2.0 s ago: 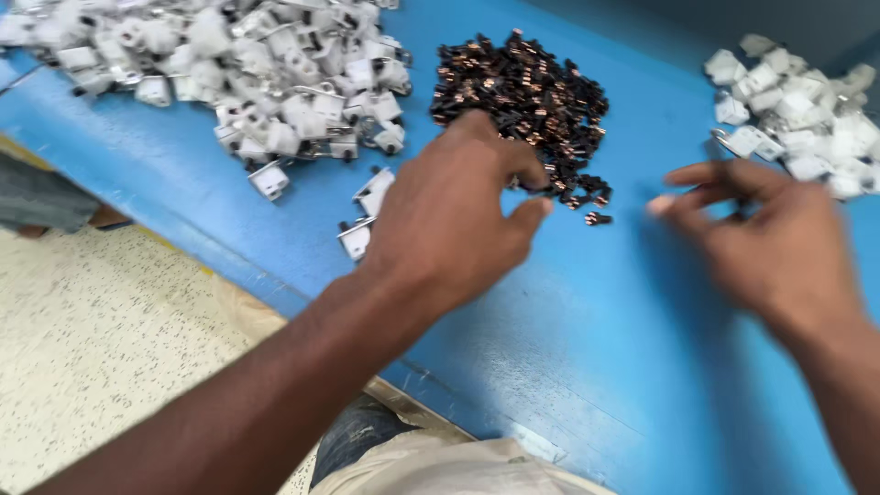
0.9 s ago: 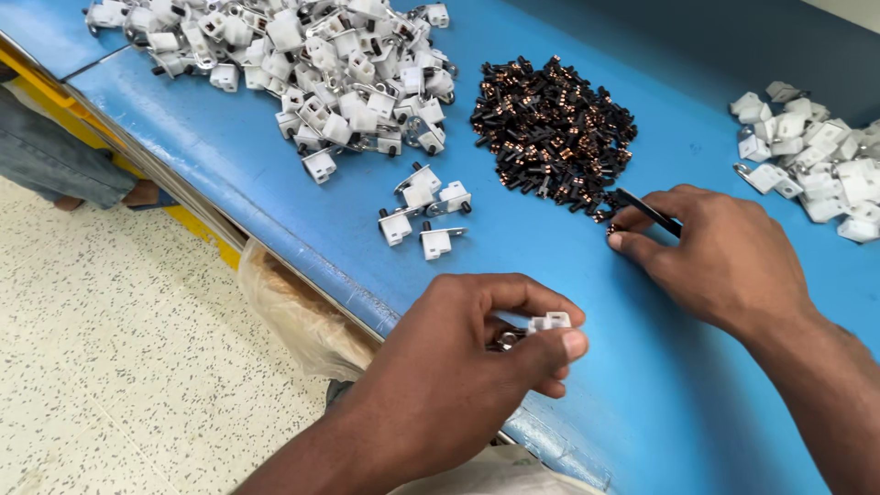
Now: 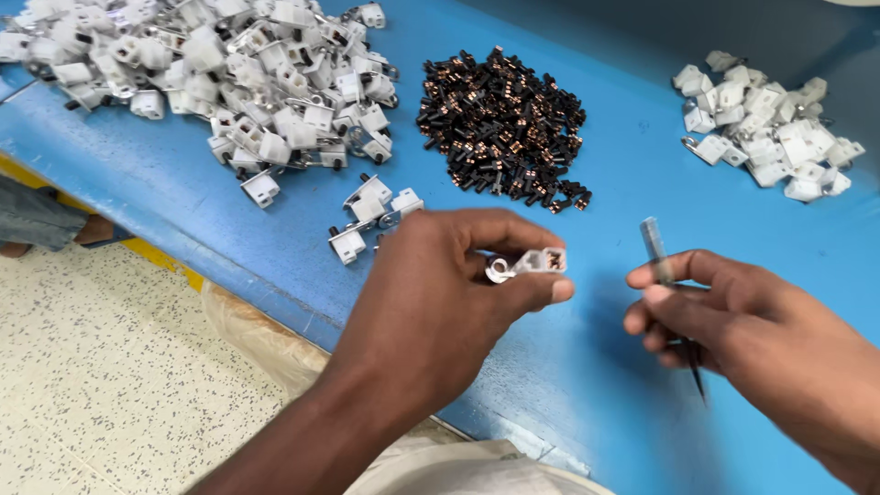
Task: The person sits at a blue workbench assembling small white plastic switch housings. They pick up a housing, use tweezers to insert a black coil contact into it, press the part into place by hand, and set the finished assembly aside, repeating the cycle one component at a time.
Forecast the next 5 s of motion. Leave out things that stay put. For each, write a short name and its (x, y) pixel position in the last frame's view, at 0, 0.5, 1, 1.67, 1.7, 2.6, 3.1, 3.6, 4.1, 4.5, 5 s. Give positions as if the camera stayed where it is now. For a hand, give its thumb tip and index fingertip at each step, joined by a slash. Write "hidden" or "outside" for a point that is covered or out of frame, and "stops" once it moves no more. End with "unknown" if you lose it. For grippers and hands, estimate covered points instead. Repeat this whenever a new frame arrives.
metal tweezers: (672, 305) (728, 202) (738, 207) (743, 212) (744, 220) (836, 286) (639, 192) (675, 239) (732, 231) (709, 248) (713, 194)
white plastic switch housing: (536, 263) (570, 282) (586, 284) (577, 302) (576, 300) (402, 214) (339, 183) stops
white plastic switch housing: hidden hidden hidden hidden hidden (763, 236) (483, 313) (480, 316) (527, 292) (555, 276) (565, 276)
black and copper coil contact: (554, 258) (595, 276) (606, 273) hidden hidden hidden hidden hidden hidden hidden hidden
black and copper coil contact: hidden hidden hidden hidden hidden hidden hidden (594, 222) (591, 249) (576, 266) (588, 266)
left hand: (576, 289)/(562, 262) (599, 305)/(592, 285) (612, 307)/(602, 284) (611, 323)/(600, 291) (607, 328)/(595, 296) (448, 216)/(450, 171) (526, 323)/(512, 319) (506, 341)/(499, 316) (560, 320)/(546, 304) (588, 300)/(568, 275) (597, 302)/(583, 280)
right hand: (653, 271)/(649, 276) (794, 157)/(727, 182) (806, 174)/(694, 212) (699, 189)/(702, 193) (692, 198)/(709, 194) (791, 247)/(779, 261) (581, 220)/(598, 191) (631, 262)/(629, 230) (622, 256)/(618, 240) (640, 269)/(631, 238) (771, 122)/(741, 137)

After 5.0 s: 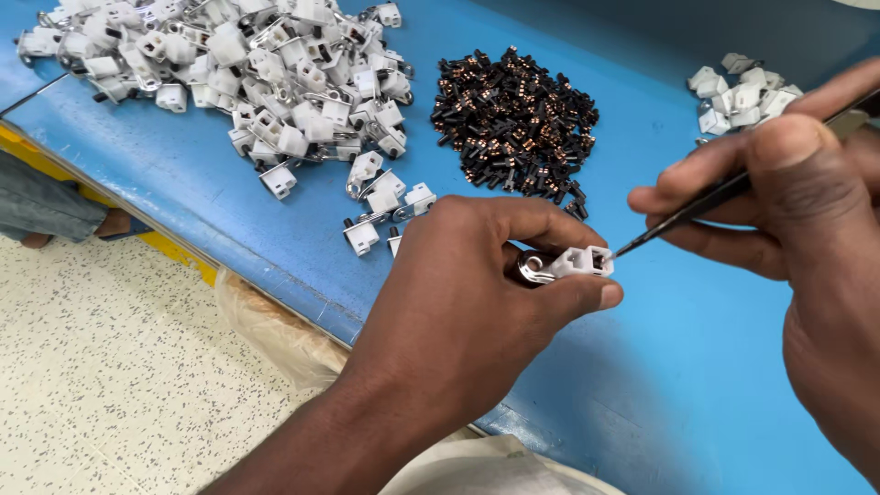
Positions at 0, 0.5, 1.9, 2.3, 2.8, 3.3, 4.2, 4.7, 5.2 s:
metal tweezers: (729, 190) (787, 226) (610, 200) (628, 208) (692, 254) (741, 181) (733, 177) (742, 181) (681, 273)
white plastic switch housing: (579, 263) (532, 261) (361, 160) stops
white plastic switch housing: hidden hidden (512, 325) (541, 287) (549, 268) (551, 277) (573, 277) (583, 277) (499, 223)
black and copper coil contact: hidden hidden (574, 217) (572, 226) (574, 257) (567, 273) (594, 271) (605, 271) hidden
left hand: (609, 295)/(595, 275) (559, 284)/(551, 263) (537, 356)/(525, 335) (562, 320)/(542, 302) (606, 283)/(575, 278) (576, 308)/(562, 288) (609, 308)/(585, 290) (629, 304)/(600, 283) (533, 240)/(500, 211)
right hand: (789, 117)/(759, 133) (831, 172)/(780, 210) (582, 232)/(586, 216) (576, 234)/(585, 228) (608, 286)/(607, 254) (759, 146)/(728, 163) (778, 122)/(741, 115) (768, 125)/(738, 127) (668, 187)/(660, 191)

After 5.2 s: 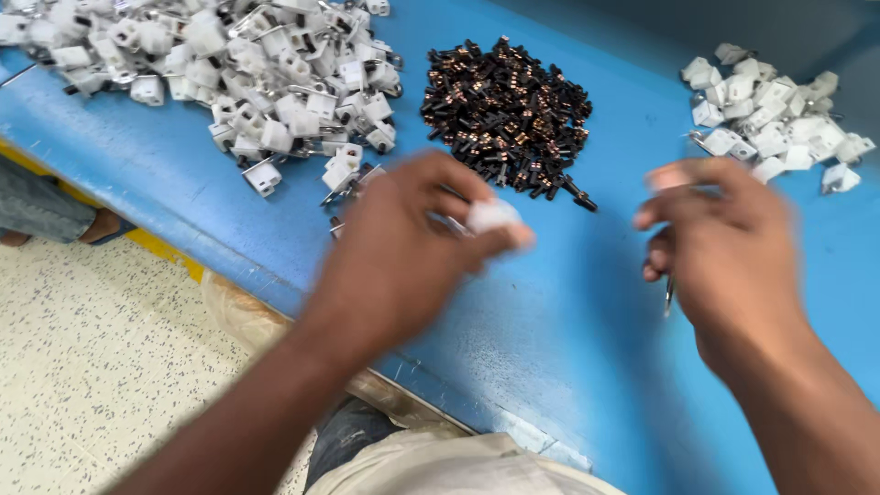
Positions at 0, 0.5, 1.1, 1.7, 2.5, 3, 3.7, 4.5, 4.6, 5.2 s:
metal tweezers: (674, 268) (629, 244) (644, 246) (853, 167) (651, 242) (727, 249) (775, 198) (766, 193) stops
white plastic switch housing: (491, 217) (389, 121) hidden hidden hidden hidden hidden hidden hidden hidden
white plastic switch housing: (767, 169) (767, 169) (767, 169) (764, 166) (527, 313) (559, 286) (570, 273) (595, 271) (597, 272) (605, 280)
black and copper coil contact: (584, 201) (579, 247) (555, 237) (617, 233) (601, 250) (600, 250) (593, 268) (620, 265) (621, 267) (631, 277)
left hand: (526, 237)/(493, 207) (401, 144)/(380, 119) (557, 247)/(546, 232) (607, 244)/(590, 251) (552, 337)/(540, 299) (597, 291)/(561, 274) (578, 298)/(573, 273) (607, 297)/(604, 273) (612, 295)/(611, 275) (620, 300)/(613, 277)
right hand: (661, 182)/(652, 185) (588, 271)/(612, 271) (582, 264)/(586, 268) (758, 166)/(784, 185) (598, 259)/(617, 244) (616, 260)/(624, 254) (844, 151)/(792, 150) (861, 129)/(770, 118) (835, 132)/(753, 128) (805, 161)/(755, 146)

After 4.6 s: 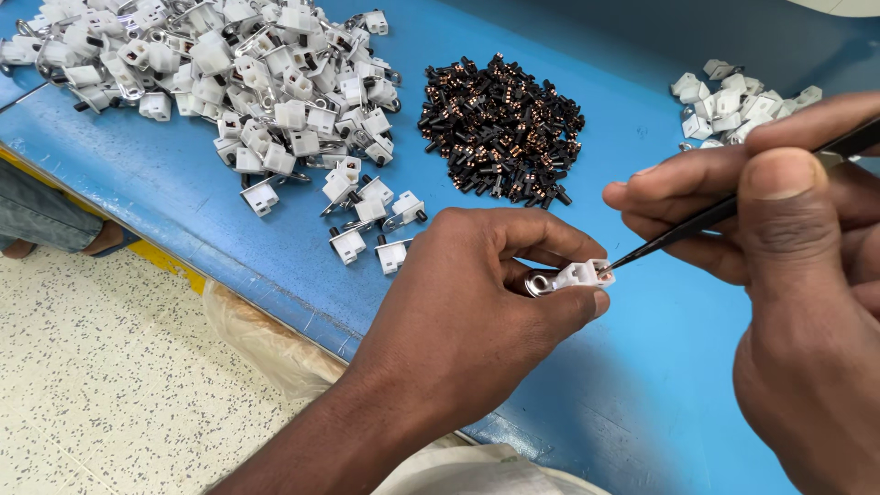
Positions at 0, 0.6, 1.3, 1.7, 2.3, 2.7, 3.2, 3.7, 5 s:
metal tweezers: (736, 203) (739, 199) (689, 273) (702, 280) (703, 275) (694, 262) (678, 260) (745, 232) (841, 196)
white plastic switch housing: (579, 276) (587, 283) (568, 273) (568, 273) (571, 267) (563, 274) (555, 283) (557, 287) (444, 206)
black and copper coil contact: (601, 271) (610, 278) (599, 275) (593, 273) (595, 266) (587, 273) (580, 284) (578, 284) hidden
left hand: (600, 301)/(600, 282) (608, 305)/(602, 284) (599, 298)/(597, 272) (596, 298)/(584, 275) (590, 294)/(587, 275) (577, 301)/(577, 283) (570, 316)/(569, 296) (596, 310)/(589, 286) (452, 233)/(445, 213)
right hand: (797, 143)/(727, 140) (773, 171)/(730, 157) (622, 258)/(616, 269) (641, 262)/(634, 275) (637, 273)/(632, 273) (613, 277)/(628, 267) (602, 285)/(619, 281) (769, 189)/(720, 204) (797, 208)/(805, 217)

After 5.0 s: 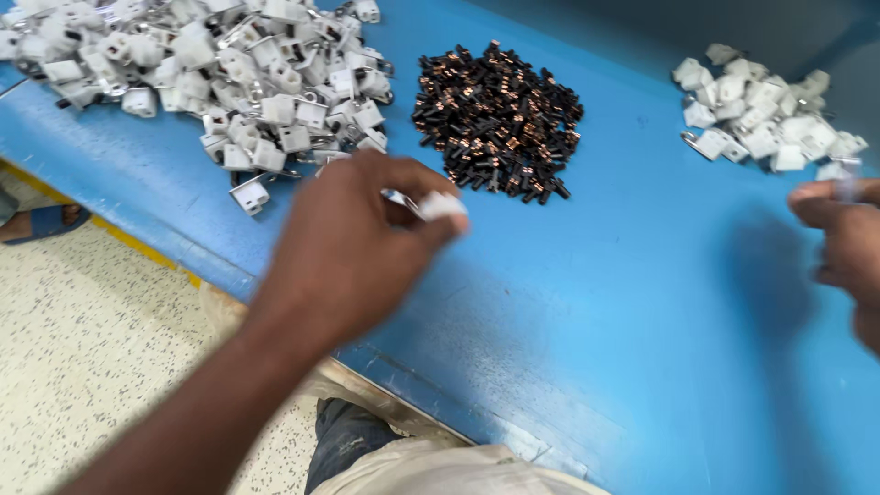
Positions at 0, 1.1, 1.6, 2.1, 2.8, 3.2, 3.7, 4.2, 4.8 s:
metal tweezers: (847, 186) (595, 163) (631, 231) (682, 195) (744, 425) outside outside (852, 157) (658, 275)
white plastic switch housing: (833, 175) (443, 305) (451, 274) (444, 240) (536, 287) (810, 410) outside (390, 197) hidden
white plastic switch housing: hidden (786, 158) (786, 158) (786, 158) (786, 158) (786, 158) (786, 158) (787, 159) (593, 300)
black and copper coil contact: hidden (556, 190) (568, 250) (577, 204) (549, 280) (759, 367) hidden hidden hidden
left hand: (447, 231)/(441, 210) (464, 318)/(463, 333) (485, 298)/(481, 298) (481, 284)/(491, 270) (560, 322)/(573, 305) (804, 434)/(769, 398) outside/(851, 420) (405, 216)/(386, 209) (593, 327)/(564, 295)
right hand: (801, 198)/(809, 207) (565, 192)/(583, 182) (583, 268)/(607, 256) (593, 207)/(592, 207) (731, 328)/(705, 344) unknown

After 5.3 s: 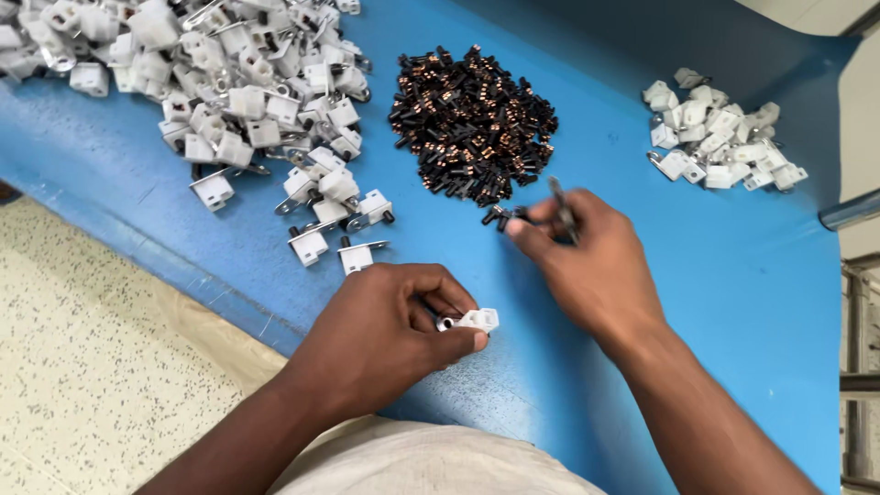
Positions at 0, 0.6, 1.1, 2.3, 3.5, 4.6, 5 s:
metal tweezers: (564, 213) (549, 202) (601, 224) (628, 323) (799, 212) (717, 144) (713, 157)
white plastic switch housing: (474, 322) (476, 330) (474, 328) (539, 259) (604, 282) (397, 221) hidden
black and copper coil contact: (517, 214) (517, 220) (550, 225) (552, 252) (619, 278) hidden hidden
left hand: (484, 341)/(467, 320) (485, 351)/(471, 320) (482, 349)/(471, 322) (545, 283)/(533, 259) (609, 307)/(599, 290) (402, 229)/(392, 220) (507, 255)/(505, 216)
right hand: (512, 226)/(536, 228) (516, 234)/(529, 215) (551, 236)/(561, 226) (608, 286)/(588, 280) (811, 185)/(778, 175) (681, 176)/(701, 160) (670, 180)/(694, 164)

